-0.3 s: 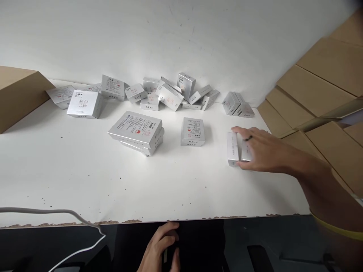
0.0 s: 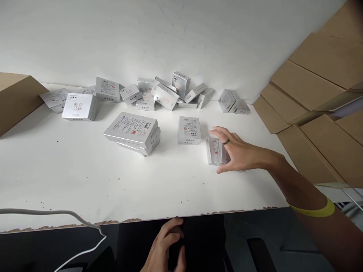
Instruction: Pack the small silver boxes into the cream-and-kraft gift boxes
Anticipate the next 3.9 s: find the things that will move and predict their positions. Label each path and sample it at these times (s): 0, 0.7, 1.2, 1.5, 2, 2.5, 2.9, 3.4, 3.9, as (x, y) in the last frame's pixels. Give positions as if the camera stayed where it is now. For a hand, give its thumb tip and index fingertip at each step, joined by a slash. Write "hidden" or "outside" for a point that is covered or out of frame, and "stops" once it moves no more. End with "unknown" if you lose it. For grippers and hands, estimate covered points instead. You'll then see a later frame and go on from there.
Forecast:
pair of small silver boxes: (217, 150) (226, 149) (222, 152) (223, 154) (222, 154) (213, 154) (216, 156) (200, 108) (189, 123)
left hand: (175, 244)/(180, 237) (179, 244)/(180, 235) (177, 242)/(182, 234) (178, 244)/(183, 235) (179, 247)/(183, 240) (182, 257)/(188, 251) (181, 255)/(185, 244) (180, 252)/(182, 244) (189, 251)/(188, 242)
right hand: (220, 170)/(212, 132) (230, 164)/(237, 132) (229, 162)/(233, 144) (229, 165)/(227, 136) (222, 171)/(226, 131) (209, 162)/(217, 143) (219, 170)/(212, 143) (203, 131)/(199, 95) (194, 142)/(184, 110)

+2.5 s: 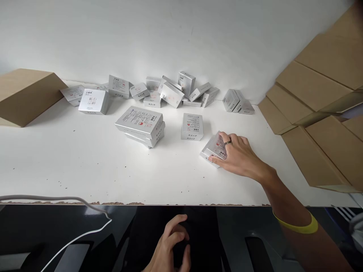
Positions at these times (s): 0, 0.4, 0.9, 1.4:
pair of small silver boxes: (214, 150) (216, 152) (203, 104) (192, 119)
left hand: (179, 243)/(185, 236) (178, 241)/(182, 229) (177, 239)/(180, 230) (186, 238)/(185, 230)
right hand: (210, 157)/(218, 140) (219, 165)/(214, 140) (205, 126)/(203, 93) (196, 136)/(187, 107)

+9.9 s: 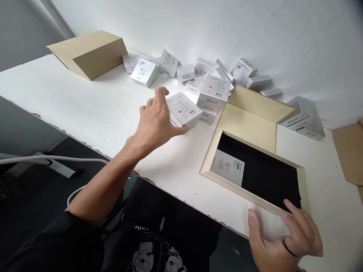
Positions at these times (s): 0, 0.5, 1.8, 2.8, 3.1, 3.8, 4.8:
flat silver box: (181, 110) (245, 146) hidden (234, 166) stops
flat silver box: hidden (180, 114) (180, 114) (174, 116) (173, 110) (247, 163) (273, 182)
left hand: (185, 129)/(173, 97) (266, 156)/(250, 119) (242, 196)/(246, 177) (177, 136)/(162, 103) (182, 124)/(161, 97) (229, 177)/(235, 146) (194, 128)/(182, 109)
right hand: (249, 204)/(279, 214) (244, 203)/(277, 209) (249, 204)/(277, 211) (246, 204)/(279, 211) (247, 203)/(281, 208) (252, 206)/(278, 210) (252, 208)/(305, 224)

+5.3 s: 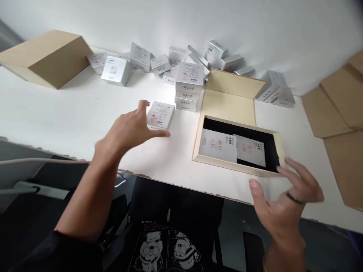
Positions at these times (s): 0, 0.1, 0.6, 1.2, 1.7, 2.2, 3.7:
flat silver box: (160, 116) (162, 114) (161, 106) (154, 105) (165, 126) (241, 149) (245, 154)
left hand: (166, 135)/(152, 107) (169, 129)/(151, 114) (170, 118)/(154, 113) (162, 119)/(143, 106) (164, 143)/(152, 114) (251, 162)/(294, 122) (223, 167)/(230, 145)
right hand: (247, 175)/(275, 162) (241, 166)/(245, 146) (233, 168)/(230, 149) (232, 165)/(232, 148) (247, 166)/(249, 145) (252, 171)/(270, 144) (235, 171)/(232, 156)

